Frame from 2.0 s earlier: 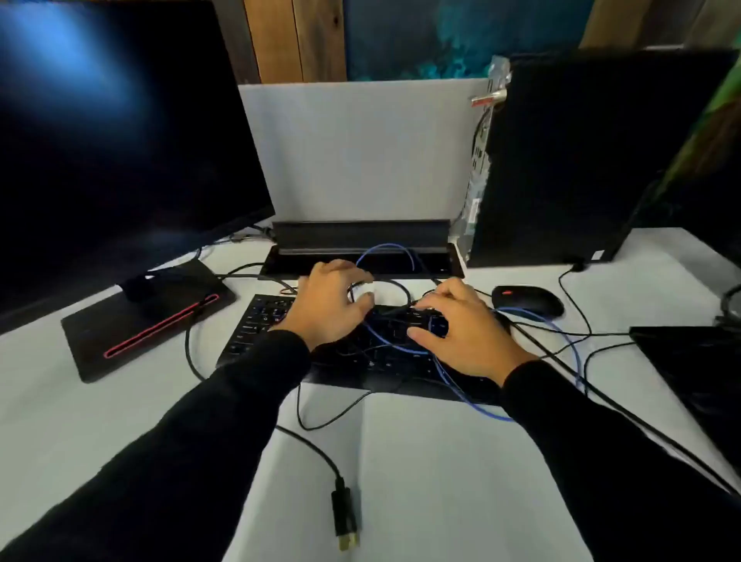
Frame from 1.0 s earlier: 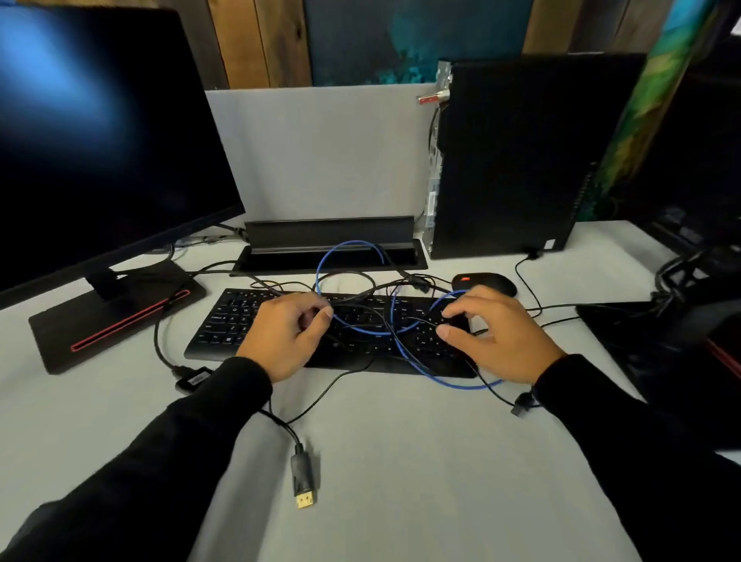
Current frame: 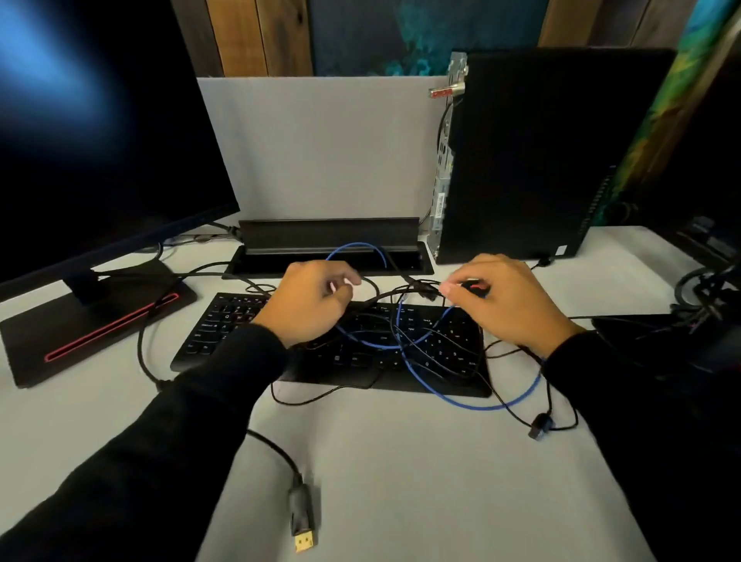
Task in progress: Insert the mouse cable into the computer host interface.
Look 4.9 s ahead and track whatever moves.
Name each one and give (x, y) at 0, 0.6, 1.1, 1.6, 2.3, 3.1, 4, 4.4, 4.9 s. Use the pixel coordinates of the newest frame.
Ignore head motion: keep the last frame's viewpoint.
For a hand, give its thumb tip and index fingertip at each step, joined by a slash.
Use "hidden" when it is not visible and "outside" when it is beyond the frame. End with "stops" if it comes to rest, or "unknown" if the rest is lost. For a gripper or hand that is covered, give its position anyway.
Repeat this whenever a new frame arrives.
black computer tower: (540, 154) (540, 154) (540, 154) (540, 154) (547, 145) (545, 141) (544, 136) (542, 133) (546, 138)
black power cord with plug: (423, 289) (422, 285) (412, 223) (418, 228) (424, 226) (424, 231) (425, 234) (425, 237) (430, 238)
left hand: (346, 285)/(361, 285) (380, 256)/(396, 252) (395, 234)/(394, 235) (408, 234)/(401, 239) (426, 232)/(425, 230) (424, 237)/(420, 243) (435, 237)/(436, 240) (436, 240)/(434, 241) (435, 243)/(436, 229)
right hand: (442, 284)/(441, 287) (418, 275)/(428, 291) (427, 286)/(434, 271) (453, 211)/(457, 199) (453, 76)/(479, 40) (443, 78)/(478, 45) (429, 87)/(472, 51) (427, 86)/(467, 49) (439, 98)/(480, 42)

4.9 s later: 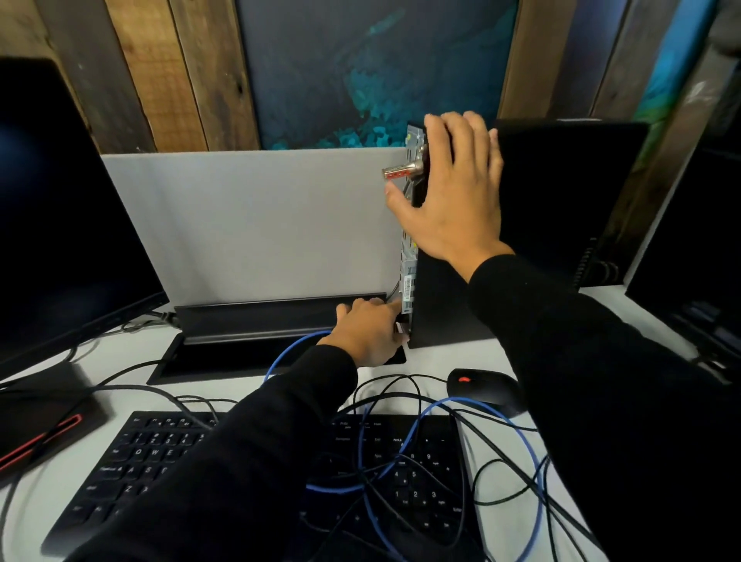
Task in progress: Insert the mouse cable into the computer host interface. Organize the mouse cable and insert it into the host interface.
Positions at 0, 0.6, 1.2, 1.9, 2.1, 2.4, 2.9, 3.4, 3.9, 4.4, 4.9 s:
black computer tower: (519, 226) (512, 234) (518, 240) (506, 246) (515, 244) stops
black power cord with plug: (399, 319) hidden hidden (419, 353) stops
thin black USB mouse cable: (382, 469) (382, 469) (382, 469) (382, 469) (382, 469) (382, 469) (382, 469) (382, 469) (367, 497) (366, 433) (382, 431)
left hand: (405, 329)/(405, 311) (412, 278)/(396, 260) (435, 274)/(433, 297) (411, 339)/(410, 353) (346, 368)/(352, 361) (305, 411)/(314, 404) (310, 432)/(318, 416) (313, 443)/(318, 433) (312, 471)/(318, 440) (318, 475)/(322, 474) (358, 495)/(376, 421)
right hand: (394, 180)/(435, 120) (449, 284)/(514, 252) (462, 291)/(531, 259) (470, 329)/(512, 305) (452, 403)/(462, 389) (439, 405)/(437, 388) (380, 455)/(384, 427) (381, 454)/(383, 443) (348, 533)/(353, 478) (394, 420)/(381, 412) (385, 410)/(379, 407)

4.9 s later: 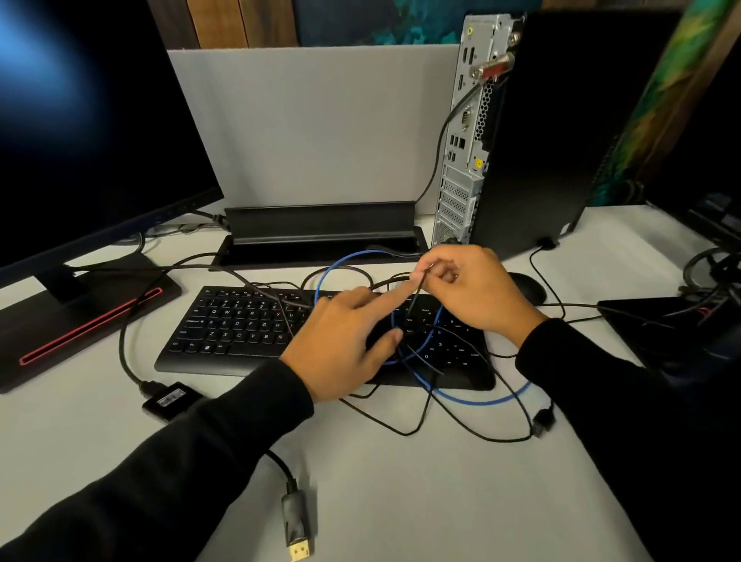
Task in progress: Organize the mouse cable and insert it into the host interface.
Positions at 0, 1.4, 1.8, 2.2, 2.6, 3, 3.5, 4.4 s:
thin black USB mouse cable: (415, 295) (475, 212) (450, 201) (325, 230) (350, 166) (411, 200) (489, 233) (467, 126)
left hand: (398, 328)/(414, 274) (464, 265)/(463, 268) (359, 253)/(364, 284) (318, 188)/(326, 195) (279, 112)/(284, 145) (240, 210)/(252, 209) (344, 259)/(316, 289) outside
right hand: (418, 278)/(413, 275) (502, 172)/(493, 177) (576, 166)/(562, 159) (369, 278)/(354, 284) (451, 209)/(445, 213) (578, 137)/(560, 40) (540, 161)/(544, 101) (447, 204)/(431, 214)

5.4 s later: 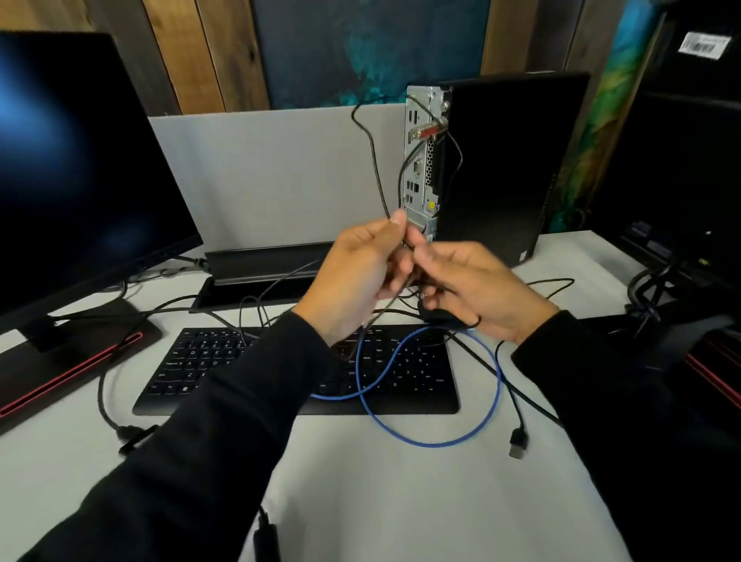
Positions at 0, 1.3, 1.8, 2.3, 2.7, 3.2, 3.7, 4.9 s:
thin black USB mouse cable: (405, 243) (386, 199) (368, 241) (404, 194) (377, 209) (361, 212) (376, 142) (416, 192)
left hand: (402, 216)/(422, 246) (307, 121)/(342, 124) (304, 235)/(306, 281) (398, 196)/(404, 199) (379, 203)/(378, 214) (247, 214)/(237, 237) (366, 117)/(349, 132) (411, 178)/(401, 189)
right hand: (409, 257)/(395, 266) (394, 286)/(380, 281) (431, 252)/(417, 251) (415, 187)/(416, 191) (382, 226)/(376, 216) (500, 212)/(491, 216) (405, 226)/(421, 174) (421, 200)/(422, 166)

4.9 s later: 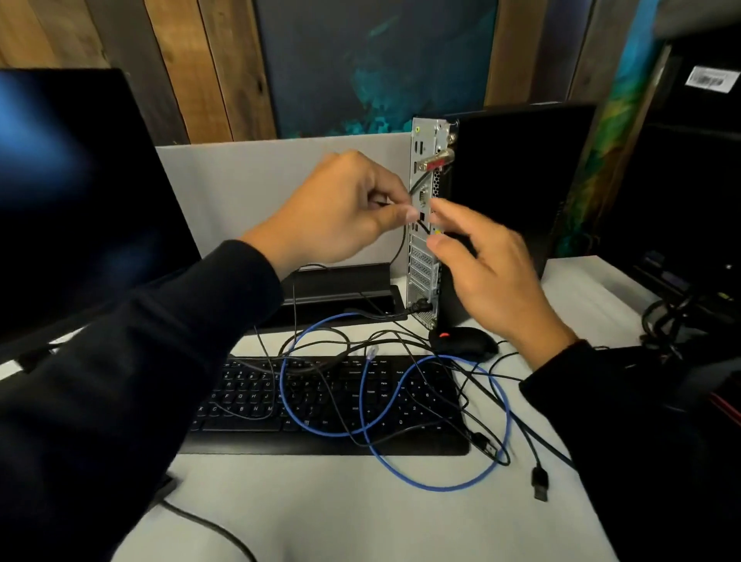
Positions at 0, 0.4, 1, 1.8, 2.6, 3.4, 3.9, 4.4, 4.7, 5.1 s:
black mouse with red wheel: (463, 343) (463, 343) (463, 343) (463, 343) (410, 332) (386, 334) (384, 331) (334, 338) stops
thin black USB mouse cable: (423, 225) (417, 207) (392, 255) (350, 304) (400, 229) (413, 266) (376, 262) (311, 269) (283, 306) (311, 254)
left hand: (418, 211)/(407, 222) (327, 207)/(312, 235) (390, 249)/(385, 265) (317, 287)/(314, 315) (326, 212)/(312, 236) (357, 304)/(323, 344) (331, 271)/(304, 308) (284, 300)/(290, 245) (275, 287)/(262, 250) (259, 323)/(299, 275)
right hand: (428, 234)/(429, 198) (521, 202)/(512, 224) (367, 291)/(364, 259) (426, 276)/(420, 235) (475, 234)/(481, 263) (468, 228)/(486, 255) (421, 270)/(413, 296) (370, 289)/(374, 303) (339, 325)/(344, 340) (375, 238)/(370, 225)

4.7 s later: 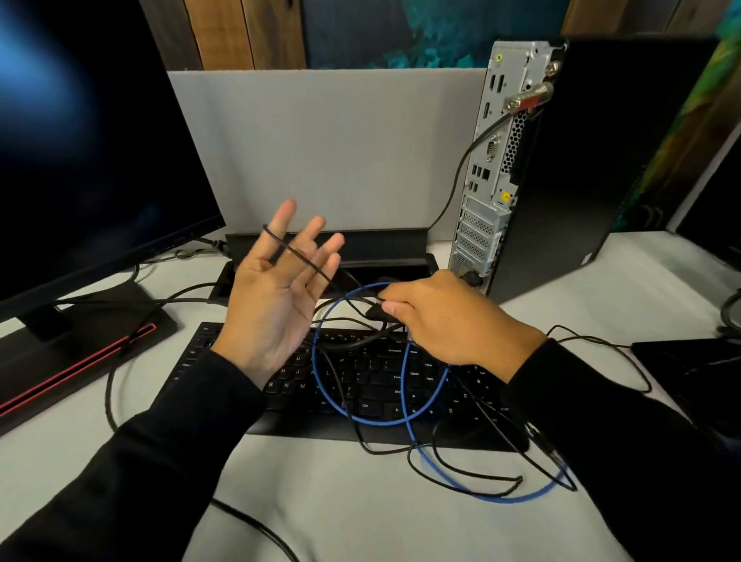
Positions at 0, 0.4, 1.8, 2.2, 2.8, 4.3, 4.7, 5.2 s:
thin black USB mouse cable: (322, 273) (364, 213) (372, 210) (333, 305) (347, 278) (355, 214) (353, 235) (358, 234)
left hand: (315, 251)/(299, 204) (306, 297)/(349, 239) (320, 260)/(343, 310) (301, 232)/(350, 222) (307, 236)/(326, 261) (306, 236)/(322, 266) (306, 249)/(330, 272) (324, 254)/(335, 272)
right hand: (385, 299)/(389, 316) (441, 197)/(433, 180) (396, 209)/(394, 235) (331, 322)/(347, 342) (352, 303)/(367, 296) (413, 208)/(409, 242) (399, 227)/(395, 255) (397, 243)/(400, 268)

